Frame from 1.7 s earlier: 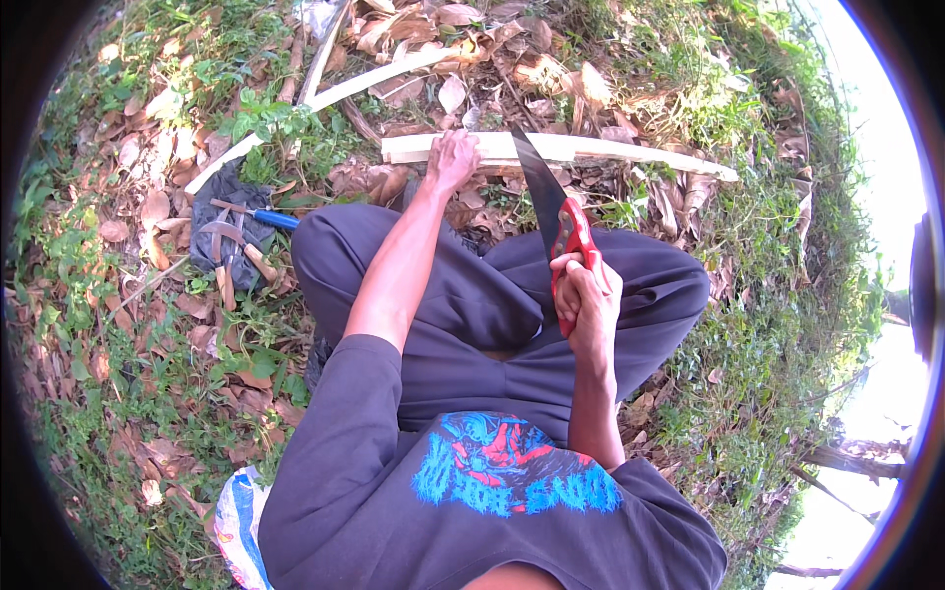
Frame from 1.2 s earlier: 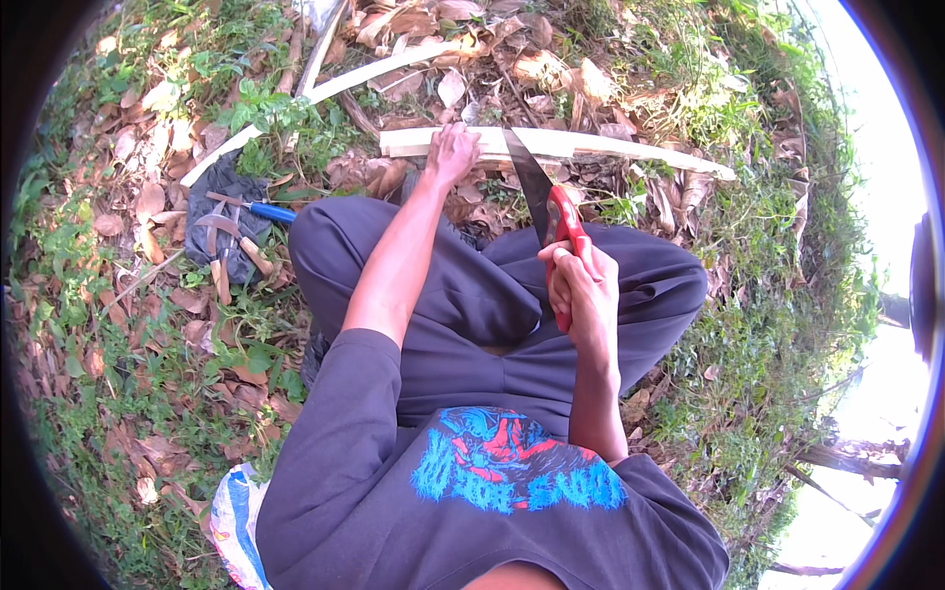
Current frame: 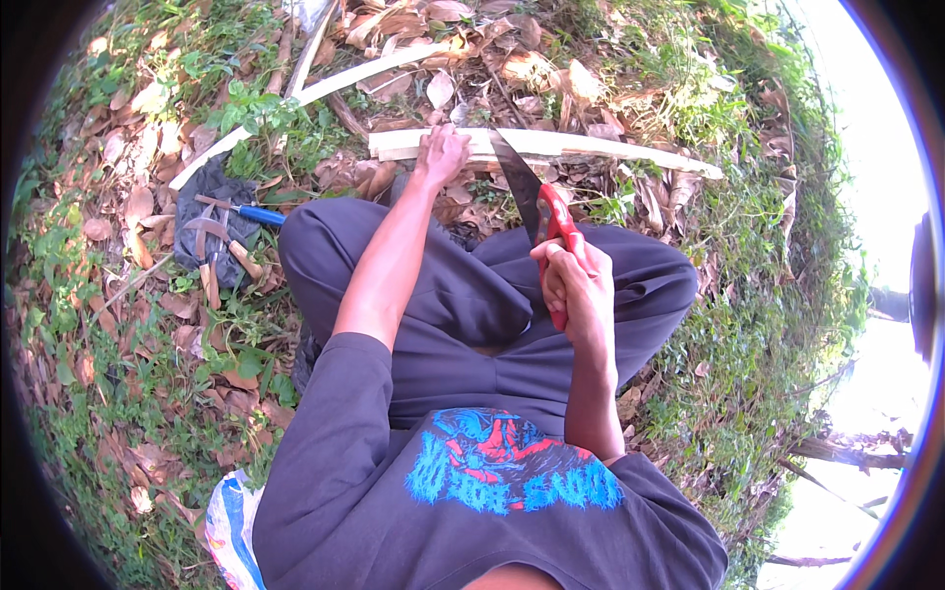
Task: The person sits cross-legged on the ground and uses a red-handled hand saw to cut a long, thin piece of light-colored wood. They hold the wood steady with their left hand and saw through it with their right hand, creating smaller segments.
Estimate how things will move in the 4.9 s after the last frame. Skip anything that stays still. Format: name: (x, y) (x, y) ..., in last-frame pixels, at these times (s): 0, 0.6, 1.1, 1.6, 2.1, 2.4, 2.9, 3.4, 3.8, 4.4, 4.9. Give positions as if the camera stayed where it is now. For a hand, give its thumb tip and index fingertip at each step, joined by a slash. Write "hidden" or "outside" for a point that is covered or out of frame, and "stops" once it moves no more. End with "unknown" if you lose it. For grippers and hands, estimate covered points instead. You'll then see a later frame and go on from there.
red-handled hand saw: (543, 215) (541, 212) (546, 206) (536, 195) (539, 190) (537, 180) (537, 189) (576, 204) (576, 208) (533, 207) (518, 219)
right hand: (552, 247)/(540, 256) (547, 246)/(535, 256) (551, 245)/(540, 255) (547, 230)/(533, 243) (543, 216)/(532, 231) (533, 213)/(521, 224) (534, 231)/(523, 242) (558, 261)/(547, 264) (551, 256)/(542, 261) (515, 258)/(505, 262) (503, 275)/(497, 278)

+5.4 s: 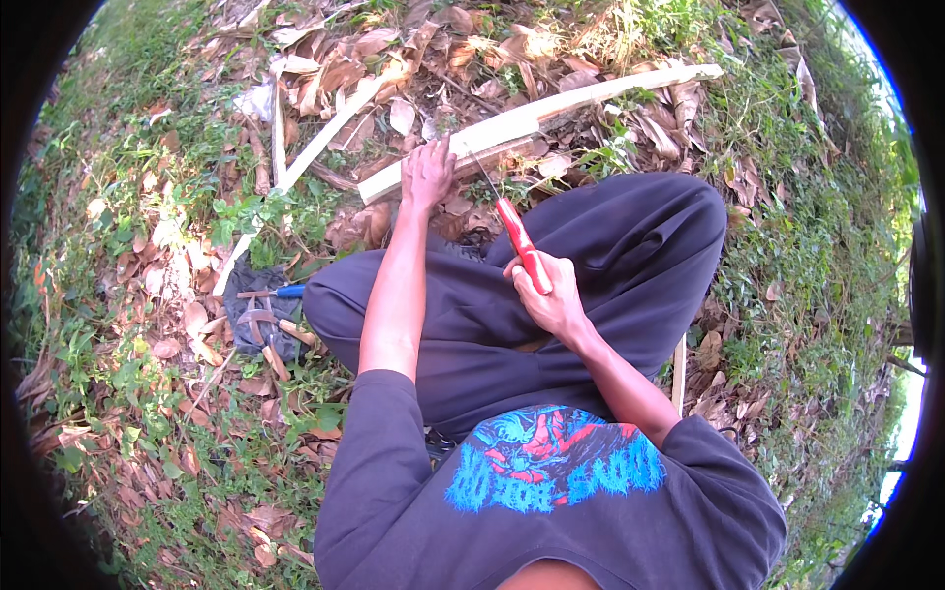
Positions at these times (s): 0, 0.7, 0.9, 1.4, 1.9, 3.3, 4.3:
red-handled hand saw: (506, 214) (504, 196) (507, 192) (505, 183) (504, 186) (504, 198) (499, 218)
right hand: (516, 270)/(514, 275) (513, 249)/(508, 256) (517, 248)/(510, 256) (514, 227)/(507, 239) (511, 236)/(520, 252) (521, 257)/(528, 246) (518, 263)/(516, 273)

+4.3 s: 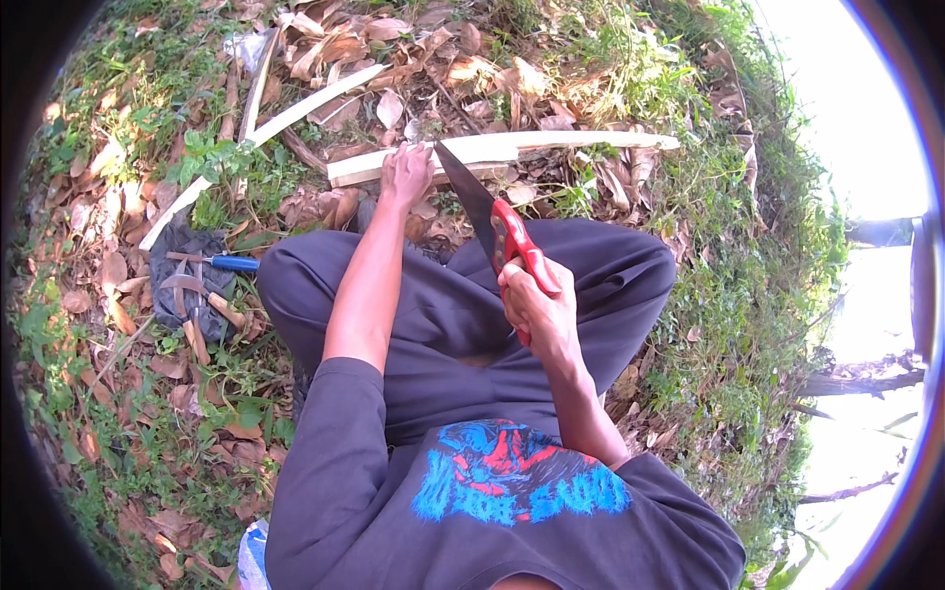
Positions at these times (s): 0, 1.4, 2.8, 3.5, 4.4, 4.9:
red-handled hand saw: (498, 226) (489, 220) (499, 215) (498, 209) (609, 204) (664, 184)
left hand: (432, 164)/(429, 150) (424, 163)/(416, 164) (423, 161)/(421, 160) (426, 162)/(422, 154) (418, 137)/(414, 130) (440, 150)/(440, 144)
right hand: (508, 271)/(503, 280) (497, 264)/(488, 275) (499, 249)/(493, 268) (499, 254)/(487, 265) (624, 259)/(611, 266) (653, 233)/(644, 233)

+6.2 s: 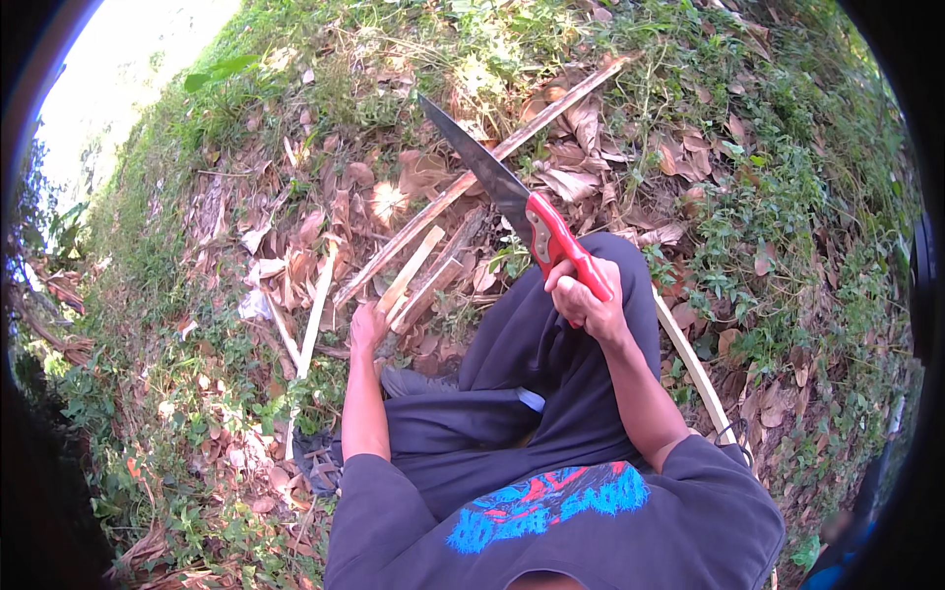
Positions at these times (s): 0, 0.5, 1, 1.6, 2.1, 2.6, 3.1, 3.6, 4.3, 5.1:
red-handled hand saw: (529, 211) (532, 218) (476, 277) (437, 316) (425, 325) (425, 333) stops
short pale wood piece: (396, 289) (397, 284) (410, 288) (413, 297) (406, 305) (411, 305) (422, 303) (410, 297) (414, 292) (416, 288)
left hand: (382, 311)/(377, 302) (374, 313)/(373, 306) (392, 312)/(392, 302) (407, 308)/(400, 295) (400, 308)/(397, 297) (408, 307)/(404, 292) (419, 313)/(412, 296) (410, 304)/(404, 289) (408, 299)/(408, 285) (429, 304)/(405, 281)
right hand: (560, 279)/(551, 287) (565, 276)/(556, 284) (522, 332)/(517, 338) (488, 363)/(485, 369) (479, 374)/(476, 381) (476, 379)/(475, 384) (481, 380)/(479, 385) (482, 379)/(480, 385) (478, 379)/(476, 384) (457, 380)/(456, 383)

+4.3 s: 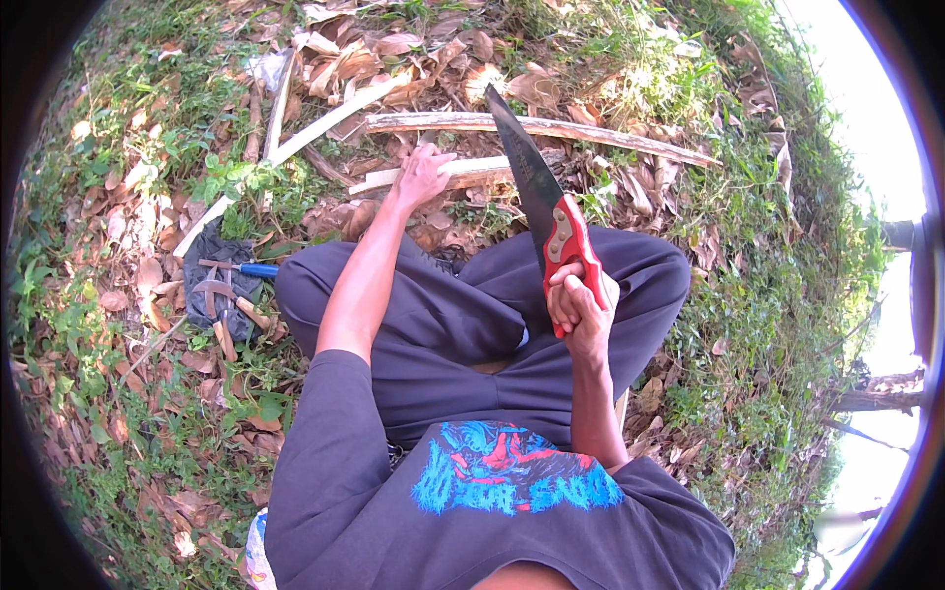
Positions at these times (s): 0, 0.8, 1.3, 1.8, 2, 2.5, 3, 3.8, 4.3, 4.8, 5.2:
red-handled hand saw: (549, 206) (506, 209) (505, 212) (510, 206) (519, 211) (494, 216) (492, 228) (498, 233) stops
left hand: (441, 169)/(453, 158) (454, 188)/(450, 153) (453, 197)/(448, 152) (451, 196)/(443, 157) (450, 199)/(443, 162) (460, 202)/(444, 163) stops
right hand: (572, 274)/(556, 279) (504, 266)/(496, 269) (503, 265)/(495, 272) (512, 256)/(502, 262) (523, 264)/(512, 270) (496, 264)/(487, 272) (495, 274)/(486, 283) (499, 282)/(490, 290) stops

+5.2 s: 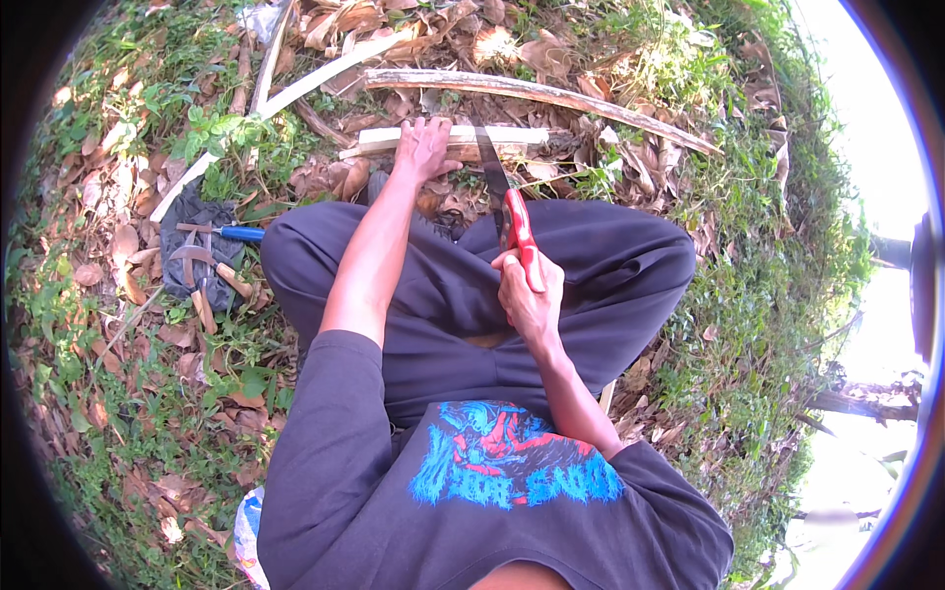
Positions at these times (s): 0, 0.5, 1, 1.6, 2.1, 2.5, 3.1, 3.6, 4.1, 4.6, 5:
red-handled hand saw: (509, 204) (497, 204) (503, 203) (506, 184) (513, 189) (513, 184) (506, 203) (510, 176) (499, 183) (502, 219) (507, 216)
right hand: (506, 258)/(496, 267) (487, 262)/(477, 270) (495, 261)/(487, 267) (501, 236)/(495, 243) (504, 239)/(507, 249) (503, 233)/(502, 245) (495, 257)/(497, 268) (508, 236)/(499, 242) (504, 237)/(492, 246) (507, 274)/(495, 282) (508, 269)/(497, 277)

